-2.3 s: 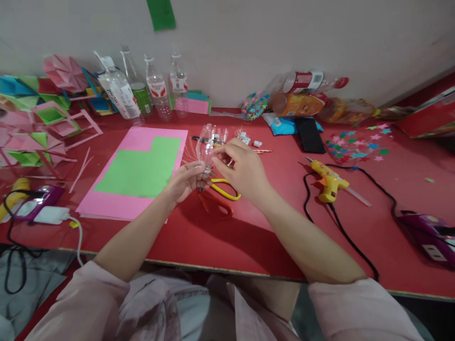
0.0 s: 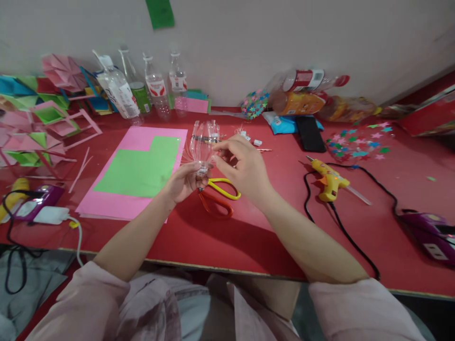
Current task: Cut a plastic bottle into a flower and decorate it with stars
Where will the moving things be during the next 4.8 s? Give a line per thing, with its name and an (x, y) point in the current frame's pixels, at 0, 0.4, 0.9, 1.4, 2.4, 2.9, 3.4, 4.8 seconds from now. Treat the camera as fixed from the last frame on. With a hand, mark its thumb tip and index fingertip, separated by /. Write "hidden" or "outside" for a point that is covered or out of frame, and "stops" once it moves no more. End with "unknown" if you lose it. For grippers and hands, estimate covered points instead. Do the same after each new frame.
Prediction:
clear plastic bottle top cut into flower strips: (203, 159) (202, 160) (201, 159) (204, 160) (201, 161) (201, 161) (200, 159) (191, 161)
left hand: (200, 165)/(209, 165) (201, 164)/(206, 168) (200, 163)/(203, 170) (203, 167)/(209, 172) (199, 167)/(209, 172) (201, 165)/(206, 175) (198, 162)/(200, 170) (202, 166)/(201, 150)
right hand: (218, 156)/(212, 154) (210, 162)/(210, 166) (207, 166)/(207, 173) (210, 163)/(210, 169) (217, 158)/(214, 155) (212, 162)/(208, 164) (204, 168)/(203, 175) (226, 158)/(224, 163)

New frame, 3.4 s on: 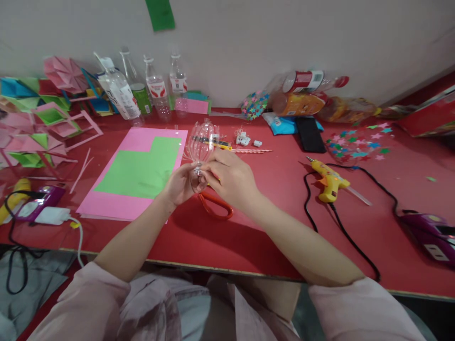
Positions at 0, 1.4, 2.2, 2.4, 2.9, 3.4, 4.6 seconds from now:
left hand: (198, 163)/(200, 171) (203, 167)/(202, 151) (206, 172)/(205, 160) (206, 170)/(203, 161) (203, 169)/(202, 164) (205, 170)/(203, 161) (200, 165)/(197, 156)
right hand: (204, 169)/(203, 175) (226, 159)/(224, 164) (235, 169)/(232, 166) (235, 169)/(231, 168) (239, 165)/(234, 166) (244, 149)/(239, 149) (216, 148)/(210, 146)

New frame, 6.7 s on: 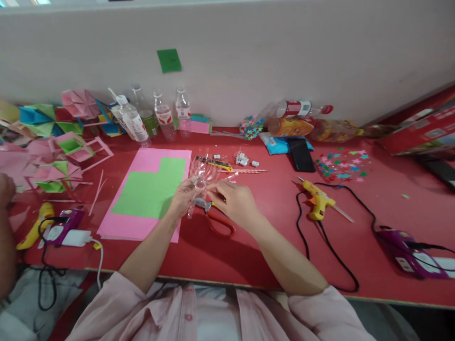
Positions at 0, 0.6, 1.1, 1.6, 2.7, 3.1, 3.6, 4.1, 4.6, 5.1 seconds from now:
right hand: (210, 190)/(207, 192) (231, 181)/(227, 184) (230, 178)/(226, 182) (212, 191)/(207, 189) (209, 193)/(206, 195) (215, 196)/(212, 197) (222, 189)/(218, 193) (214, 189)/(211, 187) (211, 192)/(208, 195) (209, 196)/(207, 202)

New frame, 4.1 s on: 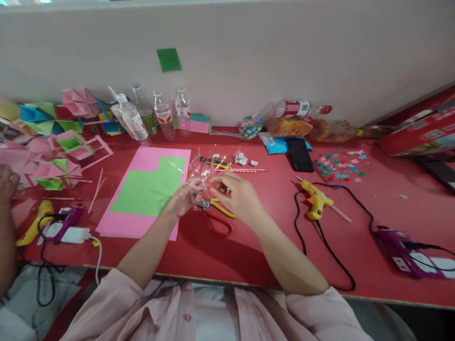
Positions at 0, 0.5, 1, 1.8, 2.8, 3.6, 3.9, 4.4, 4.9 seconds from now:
right hand: (212, 188)/(209, 185) (209, 191)/(206, 193) (207, 194)/(205, 200) (222, 190)/(218, 192) (209, 187)/(206, 189) (202, 193)/(200, 196) (201, 193)/(202, 200) (201, 194)/(201, 200) (204, 197)/(200, 201)

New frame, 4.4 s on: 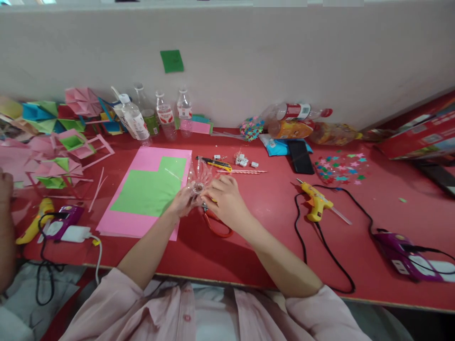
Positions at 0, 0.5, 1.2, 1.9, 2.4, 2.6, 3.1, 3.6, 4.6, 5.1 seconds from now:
right hand: (202, 194)/(203, 201) (206, 198)/(201, 201) (210, 191)/(205, 193) (204, 195)/(202, 197) (220, 186)/(214, 183) (212, 193)/(204, 196) (203, 197)/(200, 199) (200, 196)/(200, 201) (218, 186)/(215, 190) (207, 192)/(203, 194)

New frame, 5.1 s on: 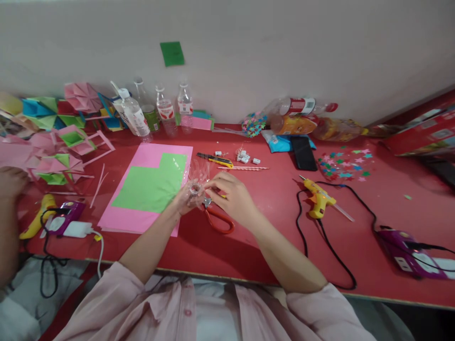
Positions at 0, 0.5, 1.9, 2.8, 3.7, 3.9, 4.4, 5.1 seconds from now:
left hand: (199, 176)/(197, 194) (200, 178)/(196, 194) (204, 183)/(199, 192) (199, 180)/(200, 183) stops
right hand: (208, 188)/(204, 190) (204, 194)/(203, 197) (202, 197)/(203, 202) (215, 183)/(210, 184) (207, 188)/(207, 192) (208, 186)/(205, 189) (206, 189)/(205, 196) (209, 192)/(205, 191)

